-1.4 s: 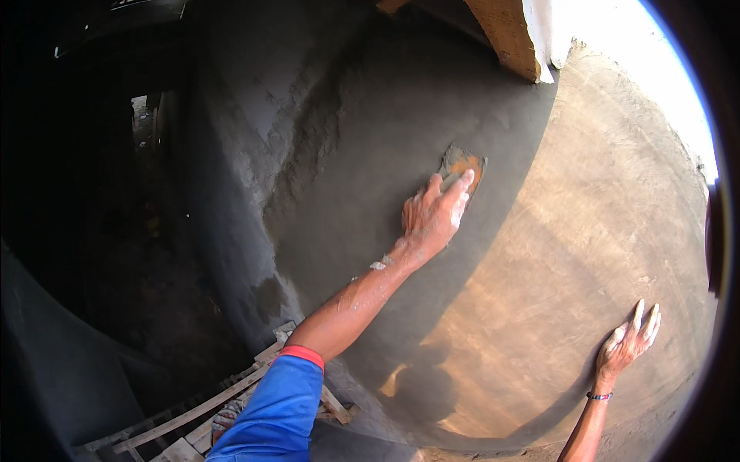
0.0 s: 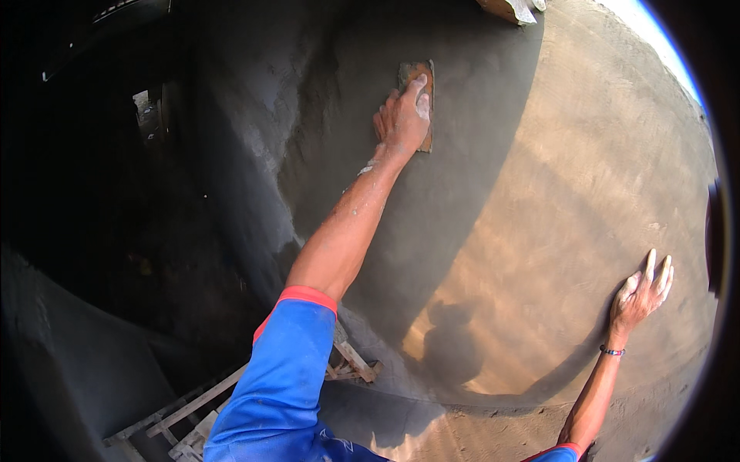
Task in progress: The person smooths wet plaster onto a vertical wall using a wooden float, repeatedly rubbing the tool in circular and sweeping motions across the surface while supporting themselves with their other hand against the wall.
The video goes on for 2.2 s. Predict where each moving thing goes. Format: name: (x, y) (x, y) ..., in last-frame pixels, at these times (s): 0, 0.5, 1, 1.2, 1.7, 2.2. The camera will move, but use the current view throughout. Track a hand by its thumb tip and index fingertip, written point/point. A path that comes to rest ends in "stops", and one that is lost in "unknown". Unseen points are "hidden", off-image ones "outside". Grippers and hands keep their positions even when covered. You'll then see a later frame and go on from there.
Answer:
wooden plastering float: (419, 104) (489, 110) (458, 246) (466, 260) (413, 273) (418, 398)
left hand: (429, 106)/(425, 86) (489, 127)/(495, 109) (458, 262)/(464, 239) (459, 267)/(475, 250) (421, 271)/(409, 257) (420, 398)/(416, 381)

